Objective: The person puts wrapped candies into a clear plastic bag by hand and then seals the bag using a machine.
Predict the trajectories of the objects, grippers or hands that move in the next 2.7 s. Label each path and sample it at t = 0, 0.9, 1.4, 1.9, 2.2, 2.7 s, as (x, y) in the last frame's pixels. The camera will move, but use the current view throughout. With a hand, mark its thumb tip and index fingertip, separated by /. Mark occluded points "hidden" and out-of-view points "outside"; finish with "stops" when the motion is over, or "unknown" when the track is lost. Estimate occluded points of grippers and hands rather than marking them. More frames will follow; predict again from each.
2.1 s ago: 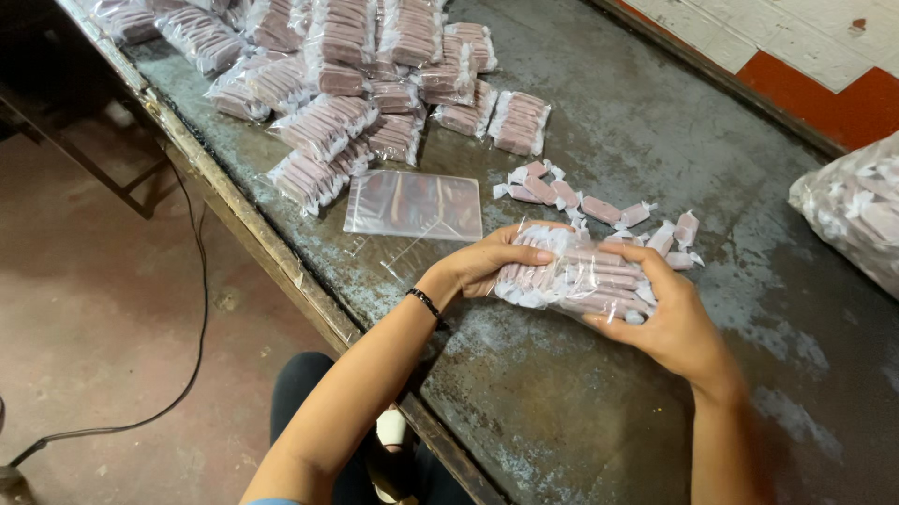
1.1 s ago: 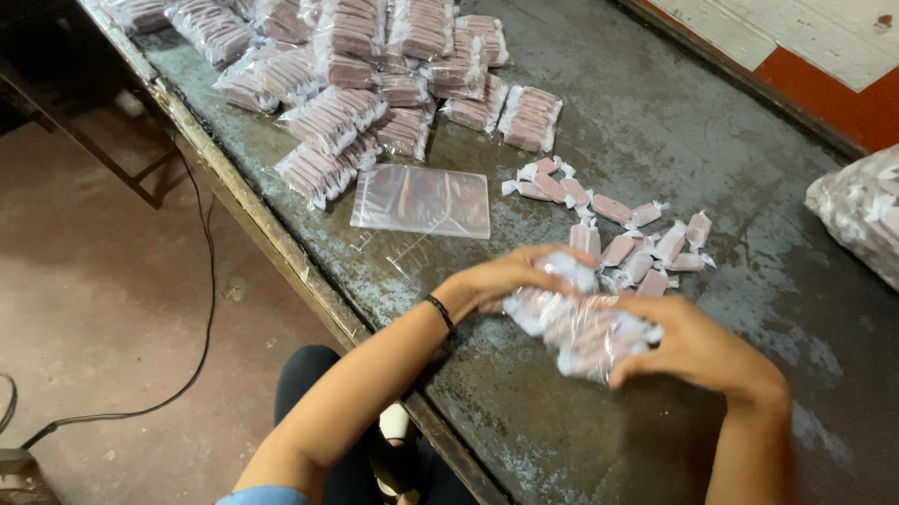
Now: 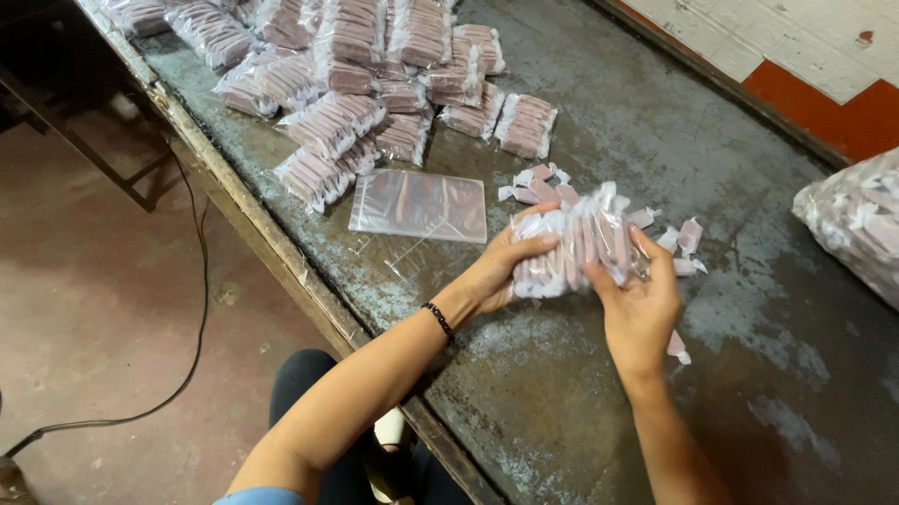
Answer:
clear bag filled with wrapped candies: (573, 248) (568, 286) (553, 324) (546, 285) (552, 279) (561, 301)
left hand: (556, 246)/(560, 208) (580, 243)/(579, 231) (593, 270)/(582, 272) (565, 218)/(552, 221) (552, 212)/(552, 228) (582, 248)/(571, 246)
right hand: (594, 264)/(638, 231) (609, 273)/(594, 276) (598, 261)/(607, 300) (562, 279)/(587, 258) (565, 292)/(564, 272) (603, 272)/(592, 275)

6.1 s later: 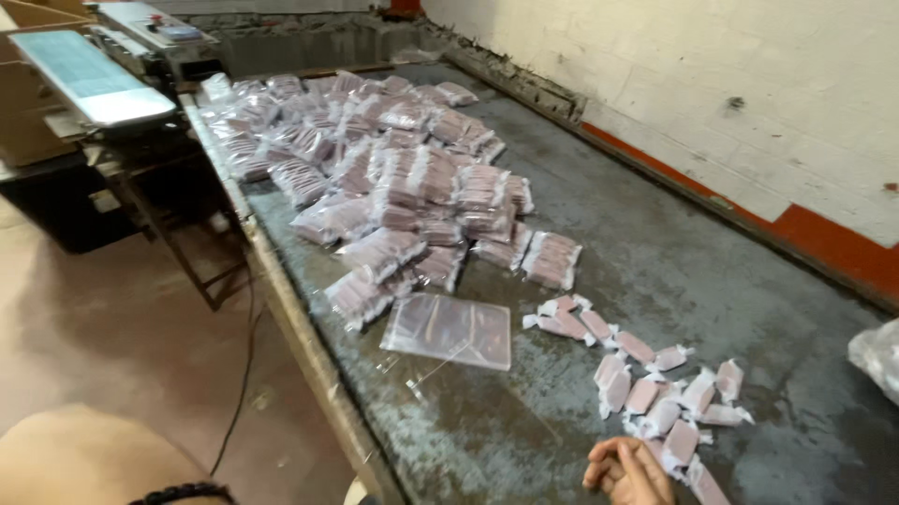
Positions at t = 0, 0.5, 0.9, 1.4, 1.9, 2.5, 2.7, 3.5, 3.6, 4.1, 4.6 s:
clear plastic bag: (471, 386) (471, 386) (471, 386) (490, 388) (572, 460) (468, 305) (472, 283) (464, 280) stops
bunch of wrapped pink candies: hidden hidden hidden hidden hidden (681, 443) (689, 454) (683, 454) (693, 456) (690, 473) (698, 459)
right hand: (628, 447)/(605, 452) (626, 442)/(611, 445) (626, 447)/(609, 453) (638, 449)/(624, 452) (592, 451)/(588, 460) (677, 437)/(688, 413) (695, 451)/(698, 420) (674, 466)/(686, 450) (695, 479)/(708, 471) (683, 493)/(683, 467) (687, 487)/(688, 447)

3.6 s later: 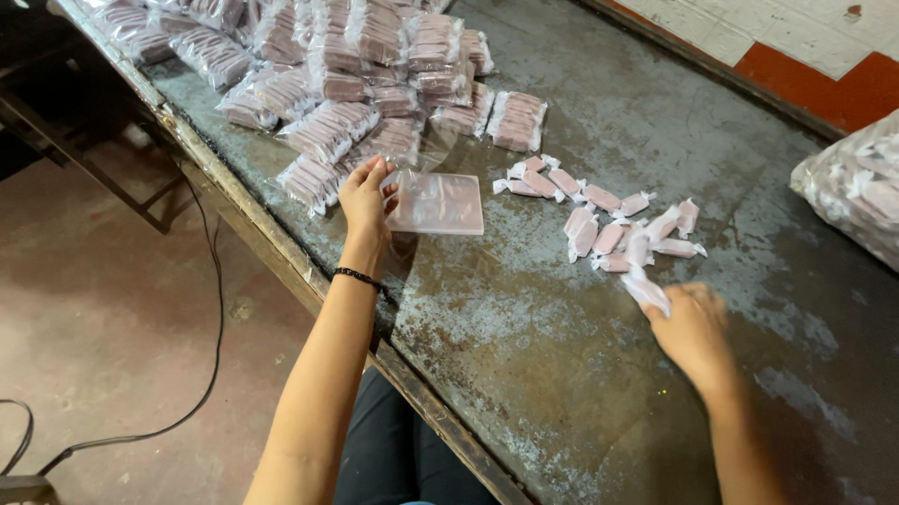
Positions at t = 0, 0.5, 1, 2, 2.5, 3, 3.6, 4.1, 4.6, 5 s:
clear plastic bag: (421, 157) (420, 157) (424, 157) (423, 161) (422, 159) (415, 159) (427, 158) (428, 163) (511, 207) (480, 181)
bunch of wrapped pink candies: (648, 292) (645, 306) (654, 290) (594, 281) (623, 283) (609, 273) (583, 303) (575, 331) (526, 270) (533, 276)
left hand: (382, 161)/(382, 160) (383, 162)/(382, 160) (385, 161)/(384, 160) (383, 162)/(382, 161) (385, 167)/(384, 166) (392, 171)/(399, 173) (404, 172)/(401, 171) (407, 175)/(403, 172) (495, 217)/(497, 216) (457, 191)/(460, 192)
right hand: (649, 309)/(660, 301) (639, 322)/(639, 302) (644, 314)/(645, 282) (592, 300)/(611, 261) (621, 298)/(618, 271) (611, 295)/(609, 265) (585, 324)/(583, 293) (577, 357)/(564, 328) (525, 293)/(527, 258) (529, 294)/(543, 267)

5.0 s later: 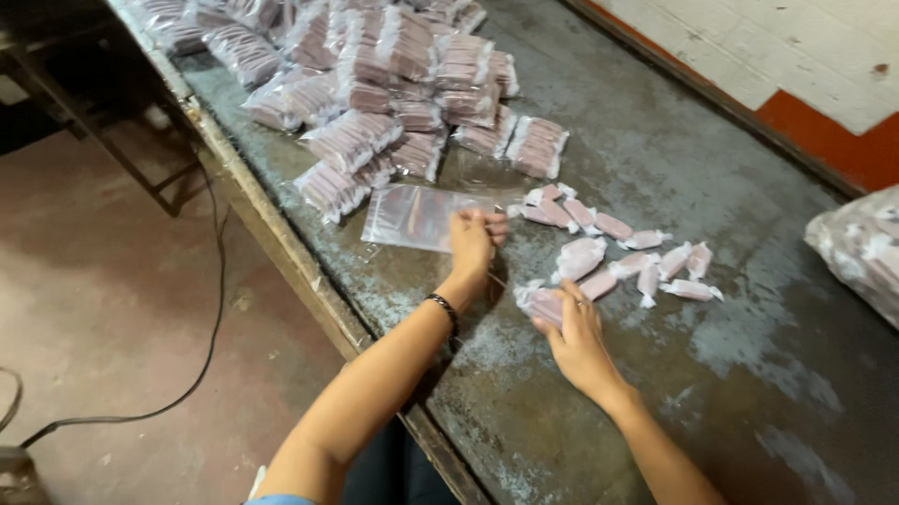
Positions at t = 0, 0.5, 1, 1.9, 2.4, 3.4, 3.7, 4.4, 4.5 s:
clear plastic bag: (499, 203) (507, 196) (507, 197) (501, 195) (507, 200) (527, 204) (548, 220) (563, 227) (564, 227)
bunch of wrapped pink candies: (544, 304) (577, 325) (551, 287) (534, 290) (533, 289) (547, 282) (552, 285) stops
left hand: (475, 211)/(478, 212) (490, 210)/(495, 217) (500, 218)/(502, 221) (472, 202)/(477, 202) (483, 208)/(485, 208) (523, 223)/(525, 225) (544, 249)/(538, 247) (552, 253)/(544, 253) (552, 253)/(544, 253)
right hand: (538, 321)/(554, 296) (574, 350)/(570, 323) (544, 309)/(556, 275) (532, 316)/(538, 290) (530, 320)/(537, 288) (538, 306)/(553, 266) (539, 308)/(552, 255) (544, 311)/(567, 263) (546, 318)/(566, 265)

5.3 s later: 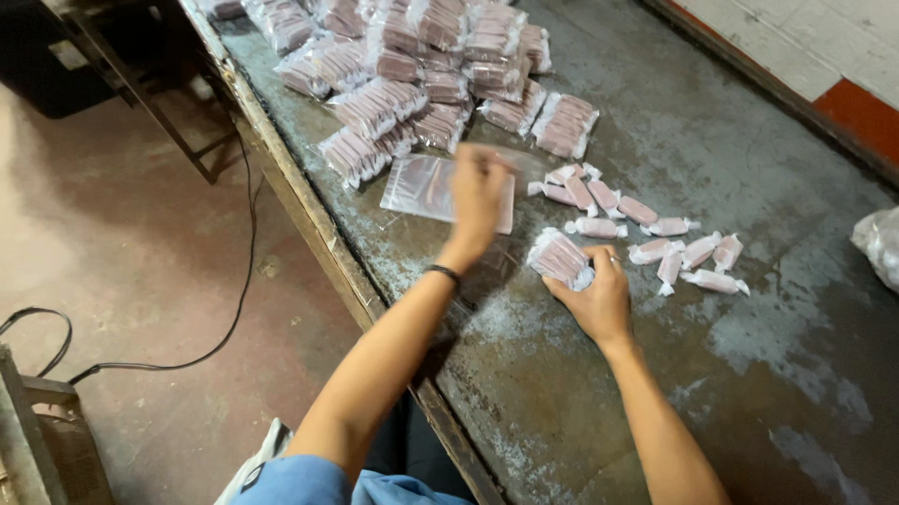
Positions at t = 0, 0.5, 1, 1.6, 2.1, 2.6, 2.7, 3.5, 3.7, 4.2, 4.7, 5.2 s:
clear plastic bag: (508, 168) (520, 187) (546, 213) (557, 222) (572, 197) (570, 213) (570, 217) (581, 269) (560, 284) (579, 283) (595, 269) (577, 171)
bunch of wrapped pink candies: (560, 260) (558, 257) (564, 258) (579, 272) (592, 245) (581, 255) (578, 256) (578, 267) (553, 281) (561, 279) (570, 263) (542, 194)
left hand: (502, 166)/(500, 164) (533, 231)/(536, 215) (542, 254)/(551, 223) (557, 272)/(590, 251) (576, 284)/(623, 255) (601, 232)/(592, 235) (595, 232)/(587, 237) (560, 198)/(555, 206) (565, 244)/(562, 254) (584, 230)/(583, 266) (574, 274)/(579, 262) (539, 185)/(556, 173)
right hand: (551, 282)/(583, 255) (543, 282)/(578, 258) (558, 277)/(580, 248) (567, 281)/(589, 257) (586, 264)/(615, 252) (557, 278)/(608, 255) (553, 275)/(605, 251) (549, 295)/(589, 253) (541, 319)/(562, 275) (579, 280)/(584, 247) (587, 261)/(604, 225) (731, 234)/(734, 222)

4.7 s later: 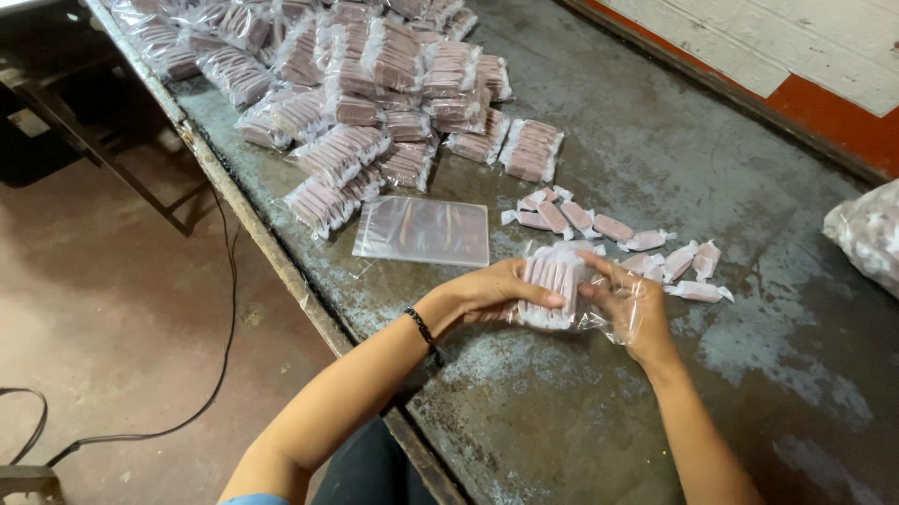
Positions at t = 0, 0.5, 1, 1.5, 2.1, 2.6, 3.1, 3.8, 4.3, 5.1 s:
clear plastic bag: (576, 295) (545, 200) (462, 142) (457, 140) (459, 141) (460, 146) (463, 152) stops
bunch of wrapped pink candies: (551, 290) (514, 226) (448, 182) (443, 178) (445, 180) (446, 182) (450, 186) (453, 189) stops
bunch of wrapped pink candies: hidden hidden (698, 256) (605, 317) (581, 330) (572, 318) (560, 297) (537, 353) (528, 344) (501, 330)
left hand: (557, 301)/(561, 287) (509, 220)/(526, 202) (434, 164)/(452, 165) (429, 160)/(453, 150) (430, 161)/(449, 153) (431, 159)/(452, 154) (435, 162)/(453, 161) (439, 163)/(456, 164) stops
right hand: (567, 288)/(579, 250) (704, 245)/(705, 233) (602, 271)/(596, 254) (623, 316)/(617, 286) (592, 338)/(594, 329) (577, 329)/(572, 313) (566, 313)/(562, 276) (557, 370)/(534, 346) (545, 371)/(524, 319) (520, 368)/(507, 304)

